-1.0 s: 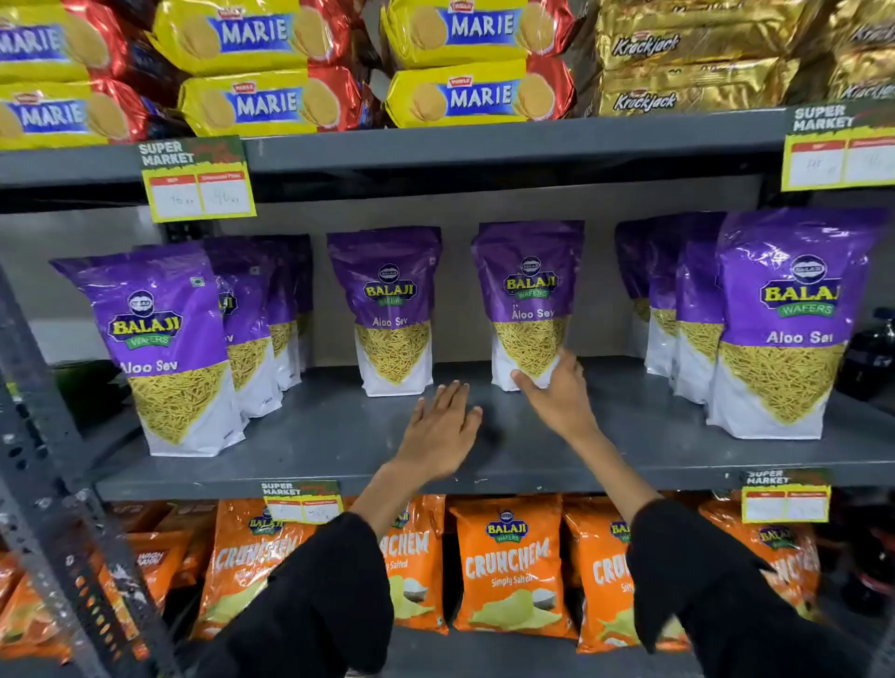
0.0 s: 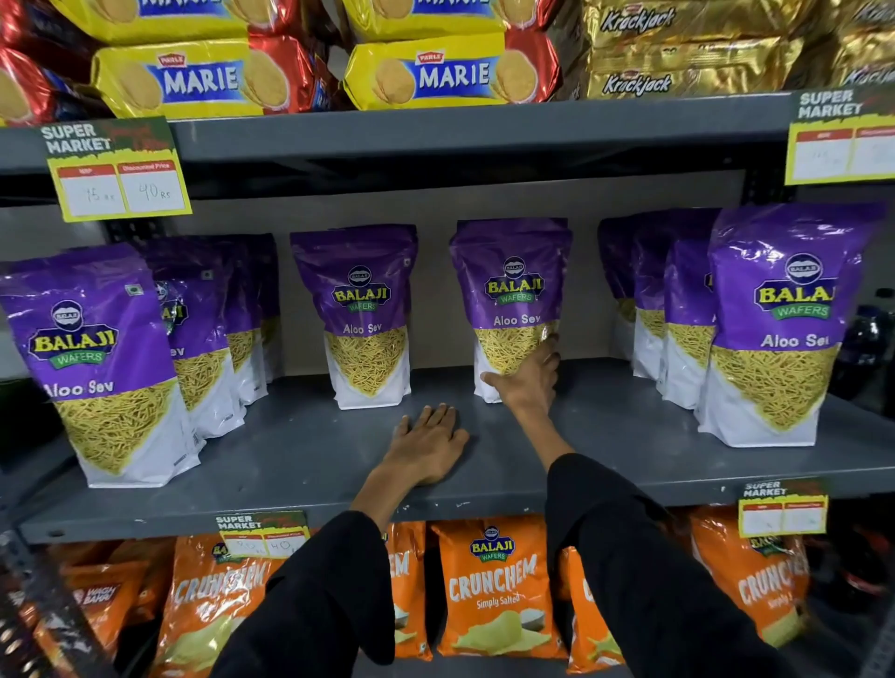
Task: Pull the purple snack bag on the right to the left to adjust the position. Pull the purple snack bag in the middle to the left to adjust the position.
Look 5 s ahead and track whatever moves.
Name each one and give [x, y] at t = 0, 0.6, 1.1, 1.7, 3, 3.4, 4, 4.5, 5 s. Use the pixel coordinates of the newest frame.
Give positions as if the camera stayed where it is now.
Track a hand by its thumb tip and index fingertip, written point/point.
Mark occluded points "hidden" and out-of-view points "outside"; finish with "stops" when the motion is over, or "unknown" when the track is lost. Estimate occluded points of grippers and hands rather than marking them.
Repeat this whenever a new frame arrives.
purple Balaji Aloo Sev snack bag: [513, 308] [533, 327] [545, 342] [552, 346] [535, 333] stops
left hand: [461, 428]/[450, 404] [463, 430]/[451, 408] [459, 429]/[451, 409] [462, 440]/[450, 421] [459, 443]/[444, 419] [419, 443]/[408, 415] [282, 444]/[285, 419] stops
right hand: [480, 379]/[558, 341] [496, 412]/[592, 367] [503, 432]/[603, 387] [506, 446]/[614, 392] [501, 434]/[581, 378] [451, 429]/[475, 396] [317, 384]/[397, 358] [321, 391]/[397, 353] [312, 410]/[388, 369]

